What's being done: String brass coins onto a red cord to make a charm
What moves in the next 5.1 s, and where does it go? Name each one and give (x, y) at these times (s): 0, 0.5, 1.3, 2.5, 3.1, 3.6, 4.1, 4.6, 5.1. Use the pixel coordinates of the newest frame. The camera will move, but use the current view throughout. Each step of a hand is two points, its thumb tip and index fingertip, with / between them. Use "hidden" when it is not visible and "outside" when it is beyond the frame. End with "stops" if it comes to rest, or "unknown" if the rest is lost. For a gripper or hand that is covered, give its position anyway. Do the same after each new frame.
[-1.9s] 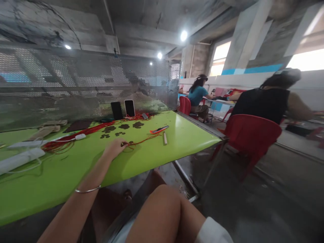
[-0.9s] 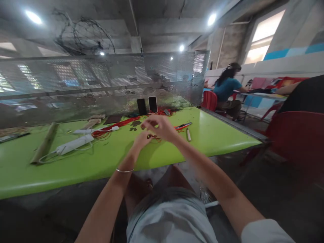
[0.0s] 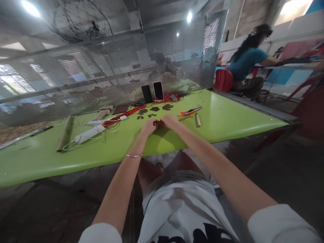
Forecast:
right hand: (161, 125)/(162, 121) (161, 125)/(162, 122) (162, 129)/(162, 127) (166, 109)/(165, 104) (168, 107)/(168, 108) (165, 115)/(164, 112) stops

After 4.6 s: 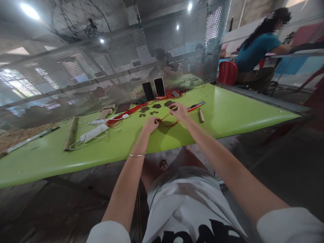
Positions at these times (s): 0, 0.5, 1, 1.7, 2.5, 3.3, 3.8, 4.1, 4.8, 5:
red cord strung with brass coins: (158, 121) (159, 120) (164, 115) (163, 114) (162, 115) (162, 115) (161, 115) (162, 115) (160, 124) (158, 125)
left hand: (162, 121)/(161, 121) (163, 120)/(162, 118) (170, 115)/(170, 112) (166, 113)/(167, 113) (166, 113)/(166, 114) (167, 114)/(166, 115) (165, 113)/(164, 113) (167, 114)/(165, 112) (164, 126)/(164, 124) (163, 126)/(163, 126)
right hand: (168, 110)/(169, 108) (168, 110)/(168, 109) (166, 110)/(166, 109) (167, 110)/(164, 107) (166, 111)/(164, 111) (167, 113)/(164, 112) (167, 114)/(164, 113) (167, 113)/(165, 112) (172, 117)/(170, 117) (172, 118)/(170, 119)

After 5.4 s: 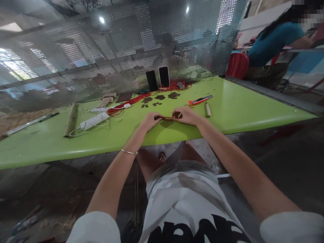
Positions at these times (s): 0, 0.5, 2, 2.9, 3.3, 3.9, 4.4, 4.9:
red cord strung with brass coins: (161, 117) (162, 118) (163, 123) (162, 116) (163, 114) (163, 111) stops
left hand: (162, 119)/(165, 118) (161, 119)/(164, 117) (163, 121)/(164, 120) (164, 117)/(165, 115) (166, 114)/(167, 111) (166, 112)/(167, 104) (167, 112)/(165, 106) (166, 112)/(164, 104)
right hand: (176, 120)/(173, 118) (187, 116)/(183, 117) (173, 121)/(170, 120) (168, 115)/(168, 116) (167, 111)/(171, 116) (167, 109)/(168, 114) stops

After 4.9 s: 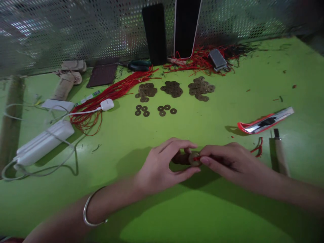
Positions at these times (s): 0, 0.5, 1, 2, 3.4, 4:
red cord strung with brass coins: (188, 159) (189, 156) (188, 157) (183, 154) stops
left hand: (198, 170)/(195, 150) (194, 165)/(191, 150) (191, 163)/(193, 151) (192, 165)/(188, 149) (189, 158)/(191, 146) (188, 158)/(188, 147)
right hand: (200, 161)/(200, 169) (203, 156)/(201, 164) (202, 159)/(201, 167) (211, 154)/(202, 144) unknown

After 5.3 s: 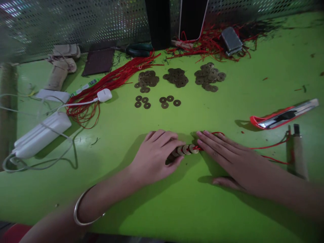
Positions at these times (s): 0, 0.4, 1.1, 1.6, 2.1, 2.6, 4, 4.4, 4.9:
left hand: (182, 157)/(183, 144) (187, 160)/(177, 146) (180, 160)/(174, 148) (180, 160)/(175, 147) (178, 160)/(177, 146) (176, 159)/(178, 145) (176, 160)/(170, 149) (171, 159)/(172, 148) (167, 158)/(171, 146)

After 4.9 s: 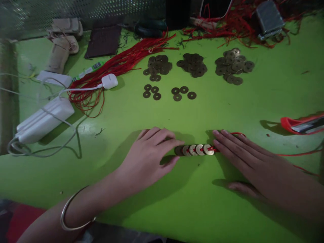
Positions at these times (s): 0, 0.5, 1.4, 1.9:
left hand: (175, 155)/(181, 143) (186, 158)/(179, 144) (182, 160)/(181, 147) (194, 164)/(186, 139)

